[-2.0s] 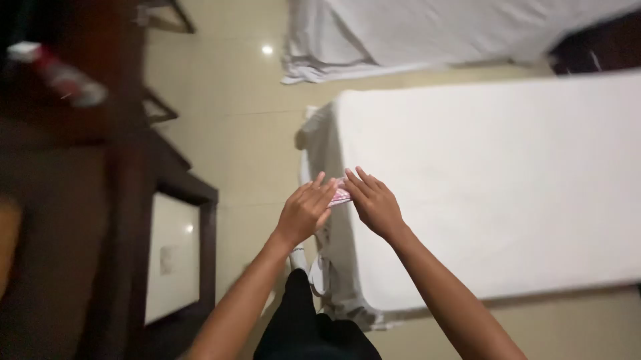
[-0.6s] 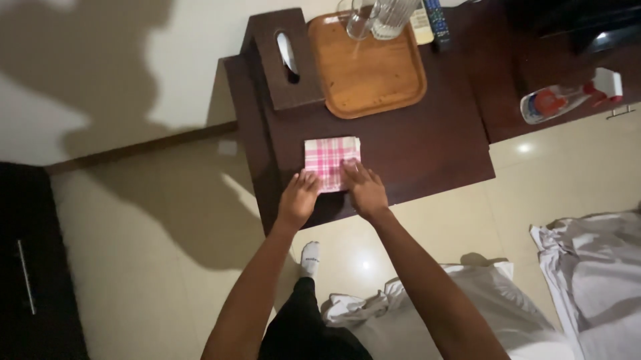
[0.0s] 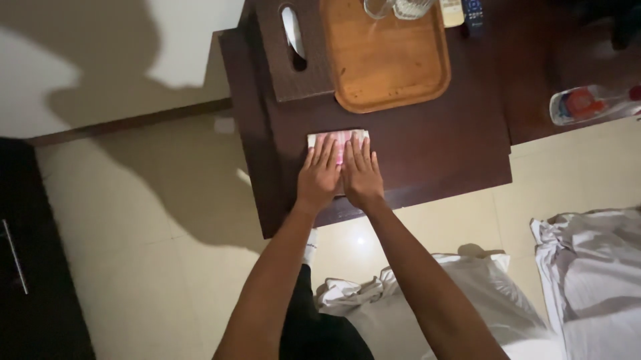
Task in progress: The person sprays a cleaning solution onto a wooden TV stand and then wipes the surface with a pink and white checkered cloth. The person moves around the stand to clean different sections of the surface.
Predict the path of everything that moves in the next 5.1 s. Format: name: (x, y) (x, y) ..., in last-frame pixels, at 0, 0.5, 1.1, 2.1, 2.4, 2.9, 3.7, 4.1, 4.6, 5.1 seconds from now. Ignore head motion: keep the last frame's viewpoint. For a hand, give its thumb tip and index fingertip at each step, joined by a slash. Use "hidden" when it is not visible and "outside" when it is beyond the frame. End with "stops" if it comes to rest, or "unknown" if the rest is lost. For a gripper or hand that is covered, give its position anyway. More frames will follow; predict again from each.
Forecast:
pink and white checkered cloth: (340, 156) (329, 137) (332, 148) (331, 158) stops
spray bottle with red and white trigger: (596, 103) (596, 103) (596, 103) (596, 103) outside outside outside (604, 123) (495, 208) (454, 229)
left hand: (341, 167)/(337, 143) (333, 146)/(325, 124) (336, 154)/(328, 128) (603, 139)/(638, 102) (631, 117)/outside (630, 113)/outside outside outside (494, 212)/(491, 183) (435, 236)/(429, 208)
right hand: (343, 168)/(349, 143) (335, 148)/(337, 123) (342, 157)/(340, 135) (601, 146)/outside (634, 122)/outside outside (601, 128)/outside (564, 122)/(618, 88) (458, 206)/(475, 168) (427, 226)/(433, 198)

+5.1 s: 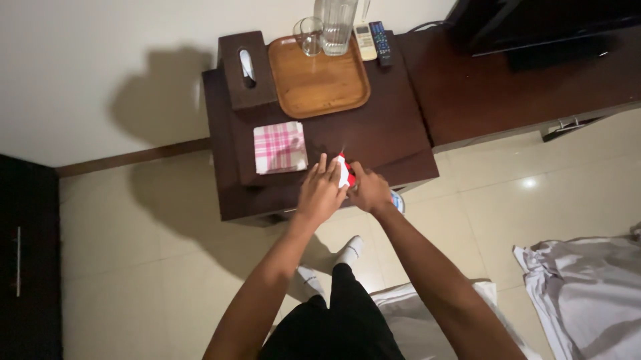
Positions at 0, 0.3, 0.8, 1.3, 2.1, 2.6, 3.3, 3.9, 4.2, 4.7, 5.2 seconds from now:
spray bottle with red and white trigger: (367, 186) (372, 191) (393, 187) (403, 177) (396, 175) (405, 197) (368, 200) (351, 204) (316, 202) (279, 210) (265, 208)
left hand: (345, 186)/(337, 162) (349, 188)/(341, 164) (372, 181)/(367, 157) (386, 167)/(381, 145) (379, 163)/(371, 142) (387, 186)/(382, 164) (346, 200)/(334, 178) (328, 206)/(314, 186) (290, 210)/(274, 190) (250, 226)/(229, 213) (234, 220)/(213, 205)
right hand: (348, 188)/(351, 164) (352, 191)/(357, 170) (373, 187)/(379, 166) (385, 175)/(390, 146) (378, 171)/(383, 145) (387, 192)/(393, 177) (347, 203)/(349, 181) (330, 211)/(326, 183) (293, 213)/(286, 187) (256, 228)/(248, 213) (237, 227)/(225, 201)

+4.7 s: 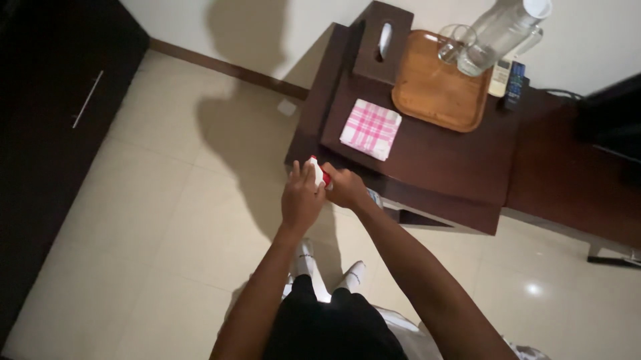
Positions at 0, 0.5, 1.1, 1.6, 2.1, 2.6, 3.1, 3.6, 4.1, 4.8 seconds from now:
spray bottle with red and white trigger: (343, 184) (330, 174) (333, 167) (346, 149) (350, 129) (321, 119) (308, 145) (291, 184) (273, 222) (293, 226)
left hand: (323, 184)/(311, 162) (311, 171)/(301, 148) (315, 160)/(309, 135) (327, 143)/(322, 115) (329, 122)/(323, 97) (306, 106)/(308, 81) (292, 126)/(296, 104) (279, 168)/(285, 147) (254, 205)/(260, 182) (279, 207)/(288, 186)
right hand: (321, 188)/(323, 172) (307, 178)/(310, 150) (314, 164)/(320, 148) (326, 147)/(333, 119) (331, 131)/(336, 114) (306, 119)/(321, 92) (295, 136)/(307, 126) (278, 175)/(299, 156) (258, 209)/(277, 196) (281, 211)/(305, 197)

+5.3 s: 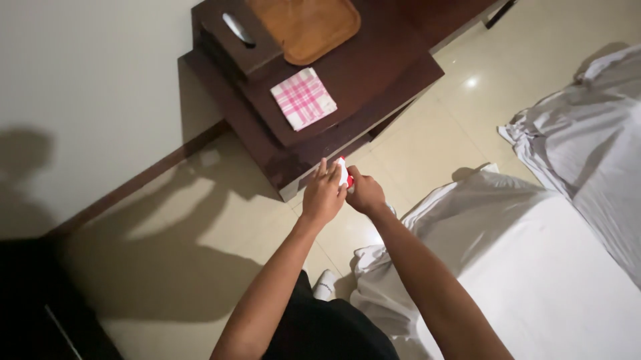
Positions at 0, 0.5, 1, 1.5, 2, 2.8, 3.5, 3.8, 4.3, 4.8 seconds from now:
spray bottle with red and white trigger: (365, 192) (387, 173) (417, 146) (451, 123) (459, 110) (445, 67) (435, 29) (438, 9) outside (460, 9)
left hand: (344, 184)/(337, 163) (369, 163)/(368, 142) (403, 136)/(400, 116) (438, 114)/(434, 94) (447, 105)/(440, 86) (431, 59)/(423, 41) (421, 21)/(414, 2) (424, 2)/outside outside outside
right hand: (342, 190)/(349, 169) (365, 169)/(376, 149) (396, 145)/(403, 128) (430, 124)/(435, 109) (436, 115)/(440, 90) (423, 74)/(423, 61) (416, 38)/(414, 14) (415, 22)/(416, 4) (425, 8)/outside (440, 19)/outside

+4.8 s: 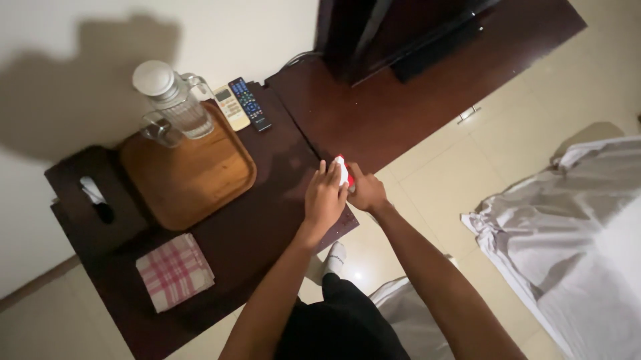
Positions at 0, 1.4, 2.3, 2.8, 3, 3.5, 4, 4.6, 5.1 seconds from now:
spray bottle with red and white trigger: (362, 188) (411, 220) (461, 196) (479, 185) (484, 175) (494, 147) (511, 136) (535, 116) (561, 96)
left hand: (347, 183)/(338, 162) (393, 214)/(388, 193) (443, 196)/(434, 176) (460, 183)/(451, 165) (467, 174)/(457, 156) (477, 147)/(467, 132) (495, 135)/(483, 121) (523, 119)/(507, 107) (547, 97)/(535, 85)
right hand: (344, 188)/(348, 163) (384, 213)/(396, 199) (435, 197)/(438, 180) (451, 187)/(455, 166) (460, 178)/(461, 161) (470, 150)/(470, 127) (484, 141)/(485, 128) (511, 126)/(510, 112) (537, 103)/(533, 86)

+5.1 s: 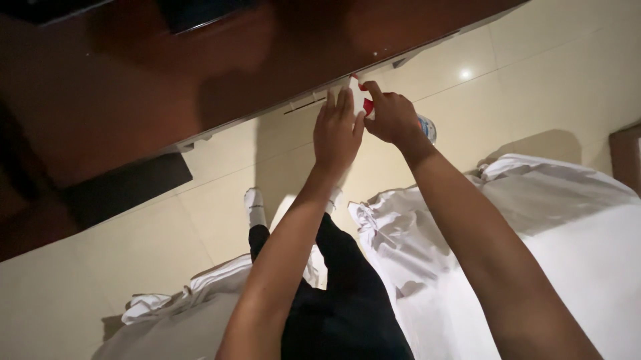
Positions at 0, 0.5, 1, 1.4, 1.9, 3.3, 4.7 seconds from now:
spray bottle with red and white trigger: (390, 115) (431, 106) (471, 105) (491, 102) (519, 82) outside (471, 31)
left hand: (362, 114)/(348, 90) (404, 103)/(393, 77) (447, 100)/(439, 71) (468, 94)/(463, 62) (496, 73)/(493, 44) outside (462, 61)/(436, 66)
right hand: (363, 115)/(366, 86) (402, 106)/(406, 76) (439, 98)/(449, 83) (458, 96)/(475, 62) (486, 74)/(498, 51) outside (449, 59)/(421, 45)

